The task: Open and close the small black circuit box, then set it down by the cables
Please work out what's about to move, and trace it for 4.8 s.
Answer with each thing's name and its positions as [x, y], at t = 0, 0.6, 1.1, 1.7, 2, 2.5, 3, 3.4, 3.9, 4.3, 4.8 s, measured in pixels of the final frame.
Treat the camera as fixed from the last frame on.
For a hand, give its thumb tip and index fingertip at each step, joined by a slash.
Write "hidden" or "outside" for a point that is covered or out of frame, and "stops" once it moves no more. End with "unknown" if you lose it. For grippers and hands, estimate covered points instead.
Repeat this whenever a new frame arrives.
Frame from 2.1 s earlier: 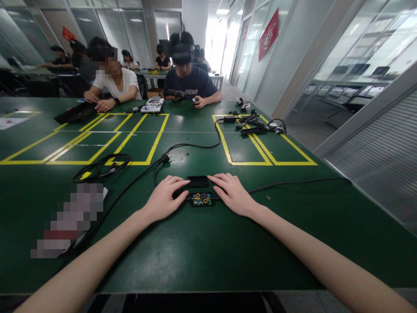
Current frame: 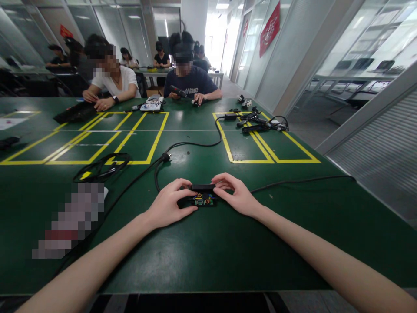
black plastic box lid: [203, 188] [205, 190] [205, 197] [204, 195] [203, 194] [204, 198] [200, 198] [201, 200] [204, 199] [203, 200] [207, 198]
left hand: [193, 207]/[197, 197] [194, 207]/[191, 202] [194, 207]/[194, 195] [196, 203]/[196, 194] [198, 201]/[195, 195] [200, 204]/[203, 192] [203, 203]/[203, 198] [205, 205]/[200, 198] [205, 207]/[200, 198] [204, 206]/[202, 199] [199, 205]/[210, 187]
right hand: [213, 189]/[211, 184] [217, 180]/[212, 184] [215, 185]/[212, 188] [211, 202]/[204, 194] [210, 201]/[203, 193] [208, 204]/[205, 196] [210, 205]/[207, 207] [209, 207]/[206, 199] [208, 209]/[205, 197] [206, 208]/[204, 198] [207, 198]/[207, 196]

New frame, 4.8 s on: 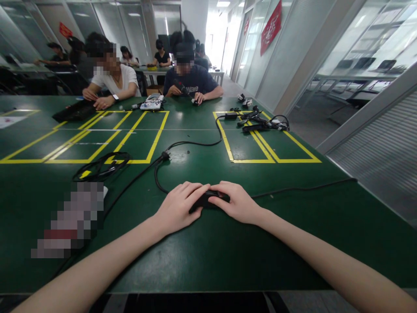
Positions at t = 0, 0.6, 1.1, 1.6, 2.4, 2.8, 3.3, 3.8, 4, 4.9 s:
circuit board with black power cord: hidden hidden hidden hidden hidden [283, 157] [287, 155] [290, 157] [278, 158] [206, 205]
black plastic box lid: [207, 197] [204, 197] [225, 165] [255, 160] [284, 156] [285, 150] [286, 153] [288, 153] [275, 154] [204, 191]
black plastic box base: [207, 203] [203, 202] [224, 169] [254, 164] [283, 159] [279, 159] [277, 158] [279, 159] [266, 159] [208, 220]
left hand: [199, 205]/[210, 186] [192, 201]/[196, 197] [185, 187]/[193, 170] [194, 201]/[199, 202] [194, 202]/[199, 201] [194, 203]/[198, 202] [194, 204]/[198, 204] [194, 204]/[198, 205] [194, 203]/[198, 205] [199, 215]/[205, 195]
right hand: [207, 197]/[207, 195] [206, 211]/[197, 199] [232, 169]/[226, 166] unknown

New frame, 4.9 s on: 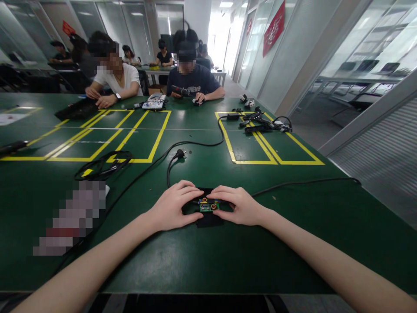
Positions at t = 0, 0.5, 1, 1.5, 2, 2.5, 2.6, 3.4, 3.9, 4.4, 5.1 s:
circuit board with black power cord: [208, 205] [207, 203] [206, 201] [204, 198] [204, 194] [203, 191] [205, 191] [207, 202] [205, 196] [206, 196] [210, 197]
black plastic box lid: [206, 191] [205, 181] [208, 186] [208, 184] [206, 179] [206, 179] [206, 179] [206, 179] [206, 179] [206, 179] [209, 183]
black plastic box base: [210, 221] [208, 220] [209, 215] [208, 210] [206, 207] [204, 205] [206, 206] [206, 206] [205, 201] [206, 201] [210, 203]
left hand: [201, 215]/[207, 195] [200, 209]/[204, 192] [200, 205]/[202, 195] [195, 196]/[201, 192] [194, 194]/[201, 187] [193, 189]/[197, 184] [194, 189]/[197, 184] [190, 200]/[193, 201] [190, 196]/[192, 198] [190, 197]/[192, 201] [199, 206]/[201, 196]
right hand: [214, 211]/[205, 200] [212, 209]/[203, 194] [212, 206]/[205, 197] [212, 200]/[203, 194] [211, 208]/[204, 198] [211, 207]/[206, 205] [217, 199]/[210, 195] [225, 199]/[223, 201] [223, 196]/[216, 194] [222, 197]/[217, 199] [217, 187]/[212, 189]

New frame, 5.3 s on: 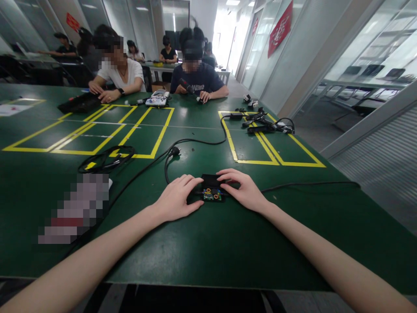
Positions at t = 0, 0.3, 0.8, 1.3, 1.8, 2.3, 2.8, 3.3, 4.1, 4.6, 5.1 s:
black plastic box lid: [211, 180] [213, 180] [214, 183] [214, 184] [213, 189] [212, 192] [213, 192] [213, 192] [214, 194] [212, 196] [213, 198]
left hand: [200, 201]/[204, 183] [200, 201]/[203, 183] [199, 201]/[199, 186] [199, 201]/[200, 186] [199, 202]/[201, 186] [199, 201]/[204, 186] [206, 200]/[208, 189] [208, 200]/[208, 188] [210, 203]/[207, 190] [210, 204]/[209, 191] [212, 205]/[206, 196]
right hand: [221, 184]/[216, 183] [222, 186]/[215, 176] [221, 185]/[218, 179] [221, 189]/[219, 184] [220, 196]/[218, 190] [220, 203]/[213, 194] [217, 202]/[210, 190] [221, 196]/[212, 187] [215, 202]/[213, 192] [213, 204]/[208, 190] [211, 205]/[209, 193]

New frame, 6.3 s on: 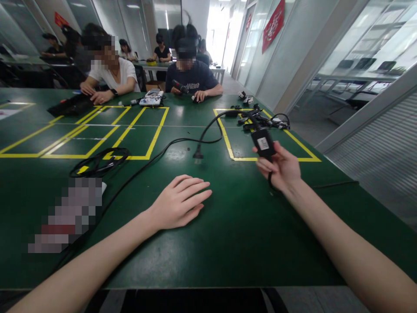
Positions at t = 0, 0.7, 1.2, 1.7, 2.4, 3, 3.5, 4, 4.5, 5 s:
circuit board with black power cord: hidden hidden hidden hidden hidden [219, 188] [213, 205] [211, 206] [210, 202] [210, 202]
black plastic box lid: [263, 143] [286, 152] [282, 152] [286, 151] [259, 162] [214, 180] [209, 191] [205, 186] [208, 185] [209, 188]
black plastic box base: [263, 145] [285, 154] [281, 155] [279, 157] [280, 156] [225, 194] [213, 233] [210, 231] [211, 226] [209, 218]
left hand: [200, 204]/[214, 194] [201, 206]/[209, 199] [200, 205]/[206, 199] [199, 206]/[204, 201] [199, 207]/[204, 203] [201, 206]/[208, 196] [209, 225]/[204, 202] [206, 222]/[208, 189] [205, 229]/[209, 192] [203, 209]/[204, 198]
right hand: [271, 140]/[261, 149] [282, 155]/[288, 154] [285, 154]/[286, 152] [285, 152]/[293, 144] unknown

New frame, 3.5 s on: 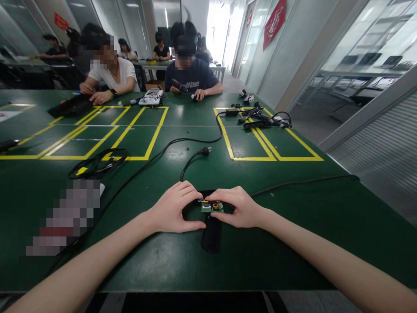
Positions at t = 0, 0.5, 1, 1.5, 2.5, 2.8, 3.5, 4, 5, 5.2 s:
circuit board with black power cord: [212, 206] [210, 207] [209, 203] [209, 203] [208, 197] [207, 199] [205, 192] [205, 189] [207, 195] [207, 193]
black plastic box lid: [206, 194] [201, 189] [205, 188] [206, 191] [205, 182] stops
black plastic box base: [212, 235] [209, 233] [210, 228] [208, 220] [211, 218] [210, 217] [208, 206] [209, 204] [207, 199] [207, 199]
left hand: [208, 227]/[203, 203] [205, 224]/[207, 190] [204, 231]/[208, 193] [202, 211]/[203, 200] [202, 217]/[205, 192] [201, 208]/[202, 193] [191, 193]/[199, 189] [191, 189]/[193, 189] [192, 195]/[196, 195] [192, 194]/[196, 195]
right hand: [211, 216]/[204, 204] [209, 216]/[203, 206] [209, 215]/[208, 199] [209, 218]/[216, 202] [211, 201]/[213, 193] [212, 212]/[209, 194] [212, 197]/[208, 184] [219, 188]/[218, 187] [219, 194]/[215, 194] [220, 194]/[215, 195]

